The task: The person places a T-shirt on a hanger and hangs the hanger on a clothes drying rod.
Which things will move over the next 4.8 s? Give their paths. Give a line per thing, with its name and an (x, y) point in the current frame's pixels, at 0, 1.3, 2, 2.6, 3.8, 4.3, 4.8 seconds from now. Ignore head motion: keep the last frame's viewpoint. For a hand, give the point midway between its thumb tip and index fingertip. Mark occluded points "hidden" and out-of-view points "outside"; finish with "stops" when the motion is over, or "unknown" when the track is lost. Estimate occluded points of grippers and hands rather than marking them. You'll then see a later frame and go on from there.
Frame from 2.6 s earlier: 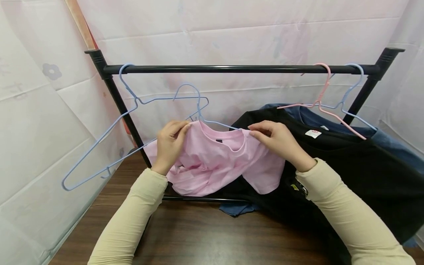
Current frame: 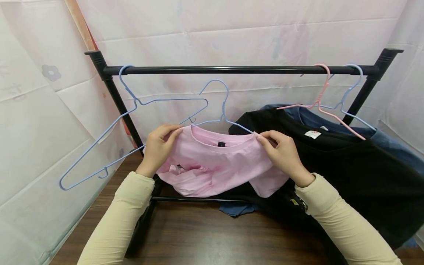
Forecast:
pink T-shirt: (219, 165) (220, 164) (235, 163) (248, 160) (271, 158) (283, 155) (285, 156)
blue wire hanger: (223, 119) (220, 117) (235, 113) (248, 108) (279, 102) (293, 94) (294, 96)
left hand: (175, 128) (175, 129) (188, 126) (197, 124) (220, 115) (231, 111) (236, 111)
right hand: (253, 139) (263, 141) (282, 138) (297, 136) (334, 134) (354, 130) (350, 132)

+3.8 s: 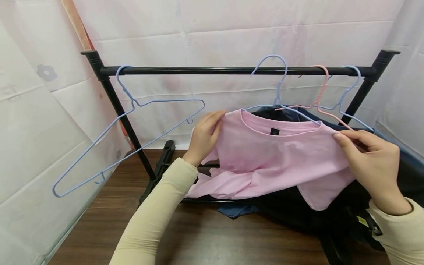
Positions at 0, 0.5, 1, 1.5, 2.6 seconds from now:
pink T-shirt: (270, 158) (282, 155) (284, 156) (279, 162) hidden
blue wire hanger: (278, 102) (292, 95) (293, 96) (288, 103) hidden
left hand: (218, 116) (229, 112) (234, 112) (233, 118) unknown
right hand: (333, 135) (352, 130) (349, 133) (341, 138) unknown

